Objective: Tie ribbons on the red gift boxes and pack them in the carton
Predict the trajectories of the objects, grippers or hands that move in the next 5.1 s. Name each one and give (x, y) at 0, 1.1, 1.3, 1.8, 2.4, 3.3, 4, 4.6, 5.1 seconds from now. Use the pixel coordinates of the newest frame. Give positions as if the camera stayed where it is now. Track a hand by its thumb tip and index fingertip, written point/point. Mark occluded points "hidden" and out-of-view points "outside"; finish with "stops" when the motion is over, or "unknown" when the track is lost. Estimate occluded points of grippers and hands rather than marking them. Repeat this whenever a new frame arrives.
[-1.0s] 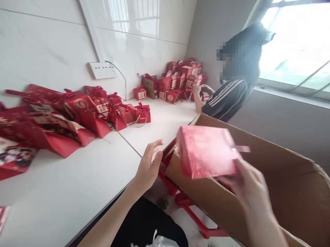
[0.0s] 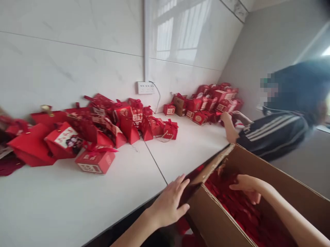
red gift box with ribbon bow: (95, 159) (98, 192) (101, 195) (101, 195) (105, 196) (106, 196) (111, 199) (107, 200) (107, 200)
left hand: (184, 201)/(187, 176) (80, 199)/(86, 175) (90, 205)/(94, 172) (99, 193)/(97, 179) (99, 187)/(104, 187) (103, 188)/(107, 189) (106, 193)/(108, 196) (96, 189)/(85, 207) (91, 193)/(80, 208)
right hand: (227, 176)/(241, 187) (105, 182)/(113, 177) (108, 183)/(116, 176) (111, 188)/(120, 197) (84, 220)/(92, 235) (112, 195)/(122, 203) (123, 173)/(133, 193) (111, 193)/(122, 196) (110, 194)/(122, 195)

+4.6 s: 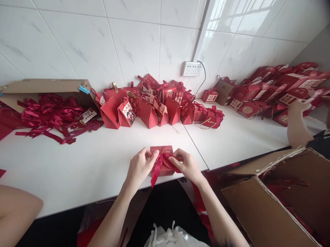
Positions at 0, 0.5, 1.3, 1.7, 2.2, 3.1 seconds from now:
red gift box with ribbon bow: (162, 161) (163, 160) (164, 159) (165, 160) (200, 151) outside
left hand: (157, 150)/(150, 160) (154, 152)/(148, 160) (156, 150)/(149, 159) (157, 149)/(149, 159) (145, 148)/(146, 151) (265, 193)/(269, 191)
right hand: (169, 156)/(175, 161) (170, 157)/(175, 161) (172, 155)/(176, 159) (177, 160)/(179, 154) (220, 151)/(201, 147) outside

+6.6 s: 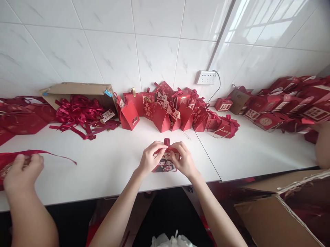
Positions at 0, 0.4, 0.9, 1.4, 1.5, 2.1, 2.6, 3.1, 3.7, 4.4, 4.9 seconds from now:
red triangular gift box with couple picture: (164, 161) (163, 162) (164, 161) (164, 161) (163, 161) (163, 160) (163, 161) (164, 162) (165, 163) (190, 159) (238, 178)
left hand: (164, 149)/(166, 149) (165, 149)/(172, 148) (166, 147)/(172, 147) (161, 150)/(171, 143) (161, 150)/(170, 143) (162, 149)/(170, 143) (161, 148)/(169, 143) (162, 149)/(170, 143) (162, 151)/(170, 144) (187, 177)/(170, 145) (232, 156)/(227, 163)
right hand: (173, 152)/(169, 149) (172, 153)/(166, 146) (170, 151)/(166, 146) (169, 151)/(166, 148) (169, 150)/(166, 149) (170, 150)/(165, 149) (169, 150)/(165, 149) (170, 149)/(165, 151) (167, 151)/(171, 155) (212, 146)/(199, 143) (246, 179)/(237, 175)

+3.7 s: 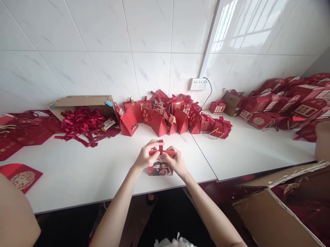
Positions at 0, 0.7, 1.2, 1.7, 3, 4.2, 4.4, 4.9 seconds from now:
red triangular gift box with couple picture: (161, 163) (184, 158) (229, 173) hidden hidden hidden hidden hidden
red triangular gift box with ribbon loop: (159, 124) (159, 124) (159, 124) hidden hidden (161, 124) (161, 125) (154, 142)
left hand: (158, 152)/(165, 145) (180, 174)/(165, 146) (216, 151)/(215, 158) (311, 211)/(314, 207) (309, 231)/(313, 229) (173, 126)/(167, 118) (166, 119)/(156, 113) (146, 135)/(146, 134)
right hand: (163, 153)/(167, 156) (203, 145)/(193, 143) (236, 174)/(228, 171) unknown

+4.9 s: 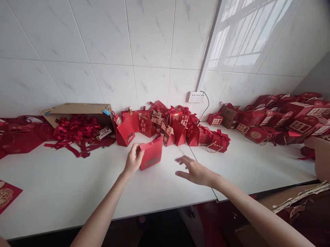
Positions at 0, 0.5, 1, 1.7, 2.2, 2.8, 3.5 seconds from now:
red triangular gift box with ribbon loop: (151, 153) (159, 175) (161, 175) (160, 178) (161, 176) (161, 176) (184, 174)
left hand: (143, 147)/(143, 146) (155, 166)/(154, 165) (160, 165)/(163, 165) (157, 165)/(165, 159) (158, 162)/(166, 156) (160, 163)/(166, 157) (182, 194)/(169, 164)
right hand: (177, 172)/(175, 164) (161, 160)/(161, 159) (169, 164)/(166, 162) (165, 167)/(161, 166) (167, 164)/(161, 164) (165, 164)/(162, 166) (201, 166)/(192, 162)

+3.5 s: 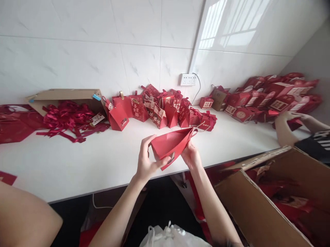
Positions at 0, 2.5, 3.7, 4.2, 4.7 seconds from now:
red triangular gift box with ribbon loop: (118, 117) (118, 117) (135, 156) (146, 159) (146, 157)
left hand: (169, 158)/(158, 137) (160, 159)/(164, 155) (122, 160)/(125, 155) (73, 178)/(87, 173) (119, 162)/(117, 157)

